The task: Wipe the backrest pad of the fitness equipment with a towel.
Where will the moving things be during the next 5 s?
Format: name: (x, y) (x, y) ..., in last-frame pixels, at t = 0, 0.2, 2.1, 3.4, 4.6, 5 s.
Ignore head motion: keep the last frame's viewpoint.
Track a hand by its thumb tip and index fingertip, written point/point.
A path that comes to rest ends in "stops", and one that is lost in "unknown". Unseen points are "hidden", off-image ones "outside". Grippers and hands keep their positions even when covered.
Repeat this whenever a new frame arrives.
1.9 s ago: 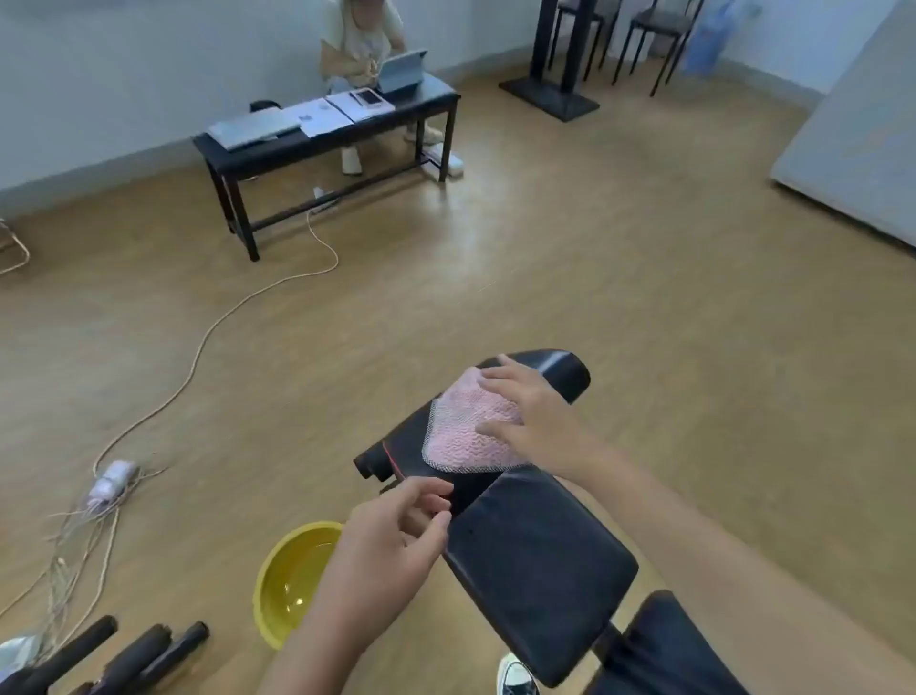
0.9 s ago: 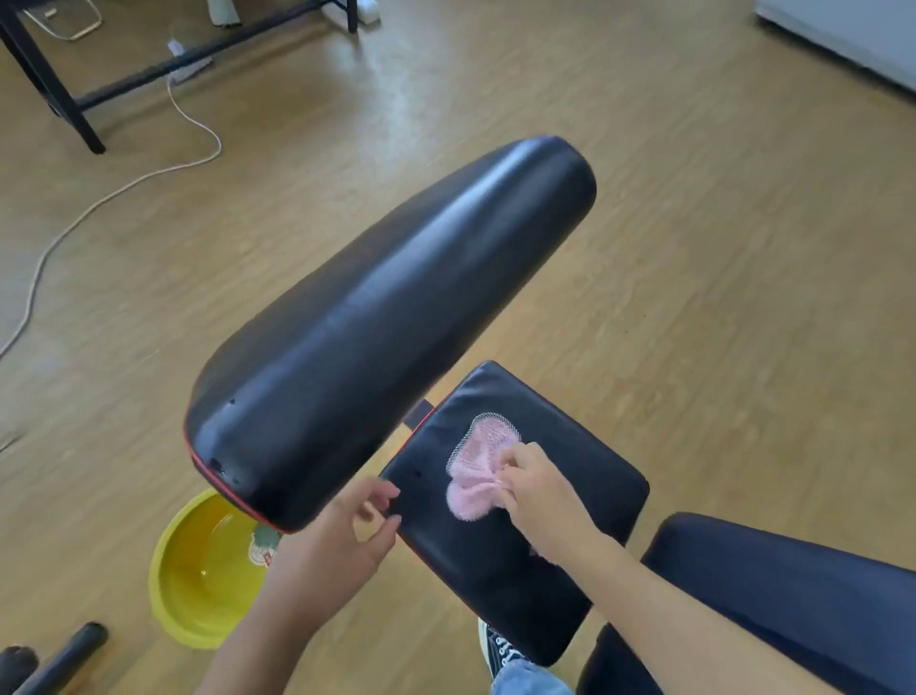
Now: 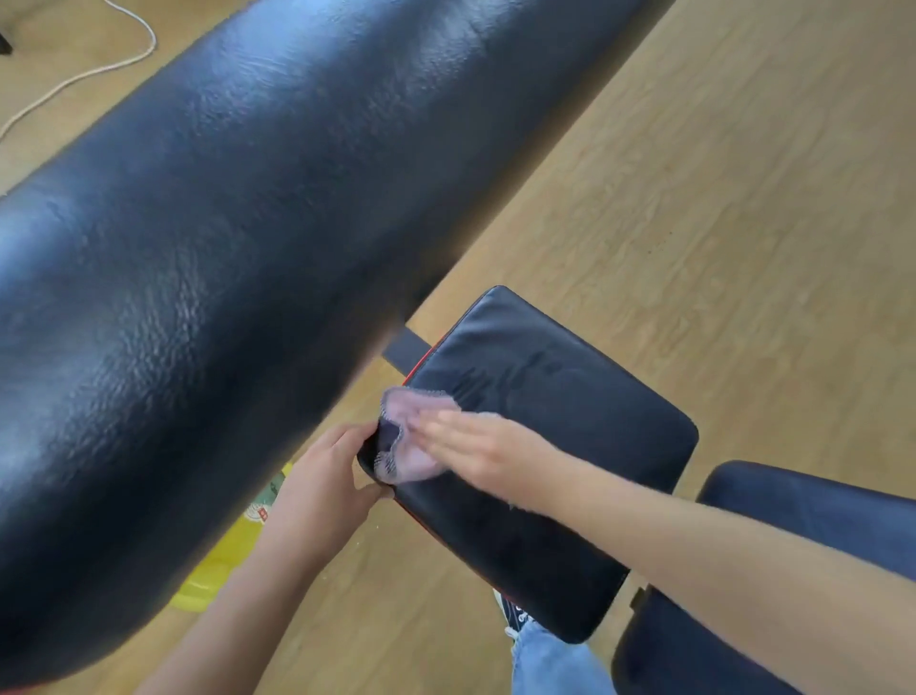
pink towel: (412, 434) (512, 338) (534, 399) (601, 436) (632, 463) (561, 552)
right hand: (459, 440)/(436, 423) (491, 371)/(482, 330) (534, 392)/(525, 403) (618, 410)/(608, 394) (624, 455)/(622, 453) (566, 499)/(565, 516)

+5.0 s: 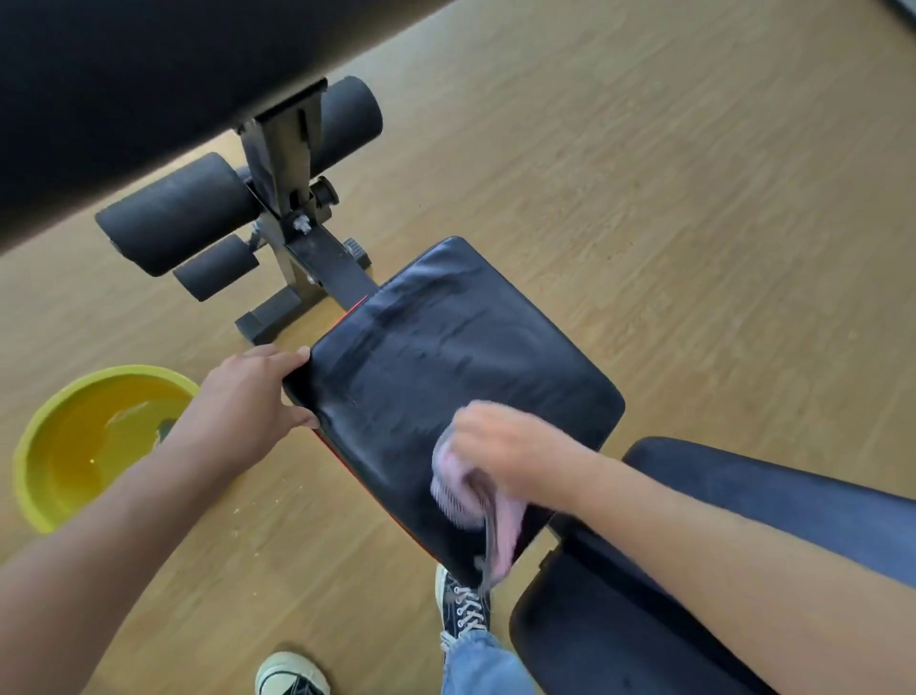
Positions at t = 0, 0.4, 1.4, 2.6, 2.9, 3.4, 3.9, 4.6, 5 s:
pink towel: (478, 499) (407, 385) hidden (503, 321) (462, 290) (474, 284) (558, 441) (490, 539) (495, 528)
left hand: (321, 415)/(310, 347) (319, 420)/(310, 350) (292, 399)/(291, 397) (321, 391)/(301, 383) (322, 390)/(302, 381) (322, 389)/(299, 383) (323, 398)/(296, 391) (310, 396)/(280, 388) (338, 386)/(311, 383)
right hand: (491, 448)/(487, 460) (450, 343)/(442, 351) (296, 371)/(288, 357) (510, 293)/(539, 306) (471, 264)/(489, 285) (470, 270)/(517, 276) (585, 439)/(586, 440) (511, 528)/(511, 562) (535, 523)/(518, 554)

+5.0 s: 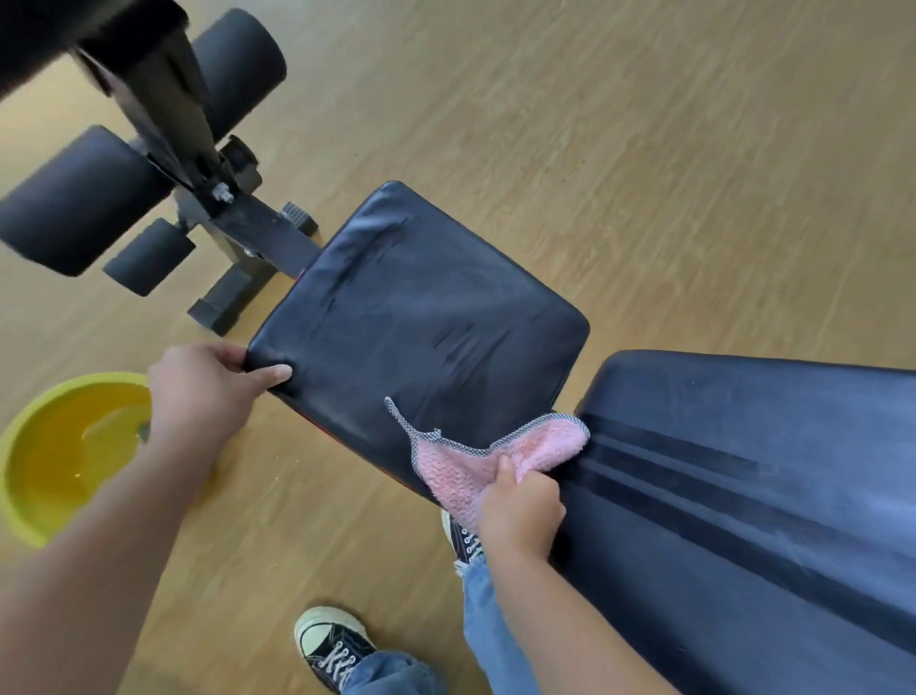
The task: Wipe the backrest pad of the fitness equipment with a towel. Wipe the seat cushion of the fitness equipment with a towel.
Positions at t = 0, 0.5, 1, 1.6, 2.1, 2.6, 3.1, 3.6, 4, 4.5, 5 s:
pink towel: (479, 466) (328, 412) (355, 430) (415, 470) (286, 399) outside outside outside outside outside outside
left hand: (297, 360)/(268, 362) (276, 374)/(252, 388) (282, 377)/(239, 392) (256, 363)/(241, 389) (226, 377)/(237, 392) outside outside outside outside outside outside
right hand: (515, 454)/(504, 485) (317, 402)/(305, 422) (353, 432)/(352, 444) (426, 465)/(418, 495) (277, 403)/(272, 407) outside outside outside outside outside outside

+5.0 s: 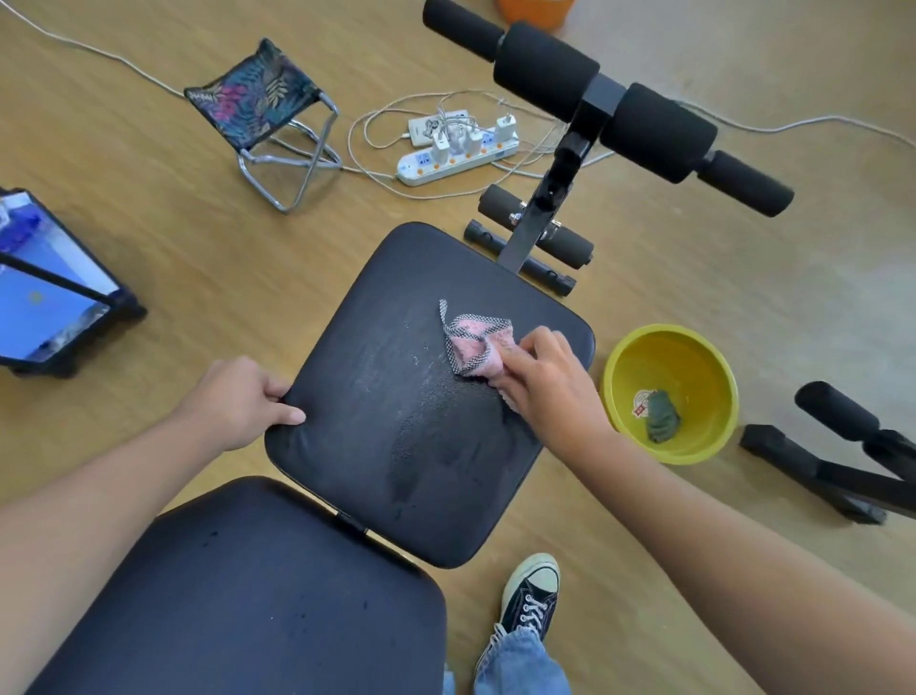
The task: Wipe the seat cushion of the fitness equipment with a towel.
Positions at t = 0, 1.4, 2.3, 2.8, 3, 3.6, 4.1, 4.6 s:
pink towel: (479, 350) (382, 463) (273, 415) (312, 310) (301, 312) (474, 229) (510, 251) (502, 247)
left hand: (299, 412)/(287, 420) (306, 418)/(303, 410) (288, 455)/(256, 438) (301, 433)/(237, 425) (301, 431)/(244, 424) (302, 431)/(234, 417) (307, 433)/(270, 436) (309, 445)/(285, 438)
right hand: (497, 368)/(504, 354) (420, 472)/(417, 493) (330, 427)/(309, 435) (336, 292)/(336, 283) (328, 310)/(333, 297) (479, 242)/(512, 258) (510, 262)/(547, 272) (503, 254)/(537, 269)

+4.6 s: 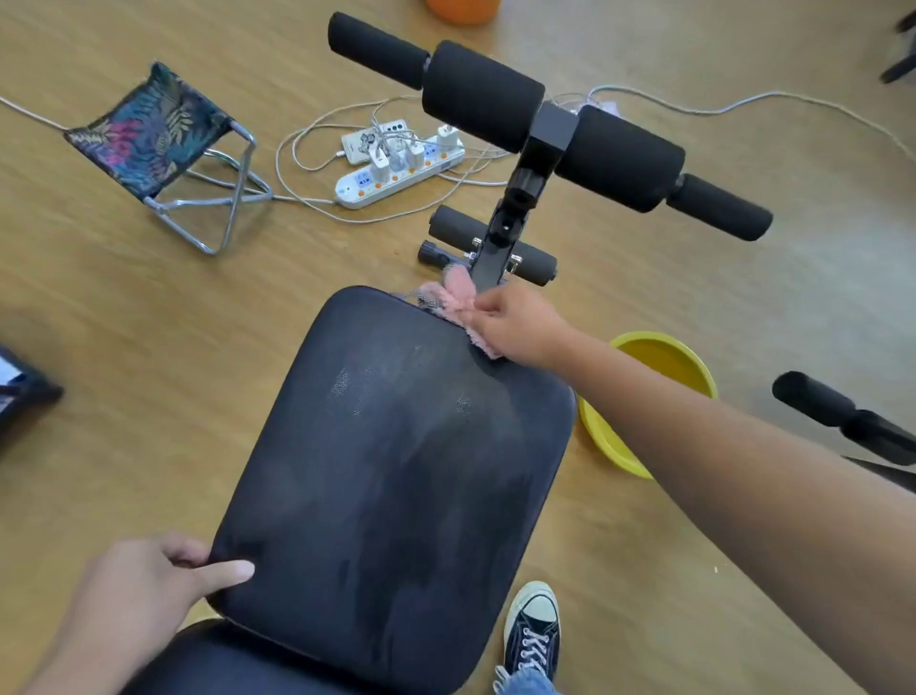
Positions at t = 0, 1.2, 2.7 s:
pink towel: (458, 305) (534, 592) (341, 658)
right hand: (461, 311)/(502, 329) (509, 592)/(536, 654) (403, 649)/(413, 664)

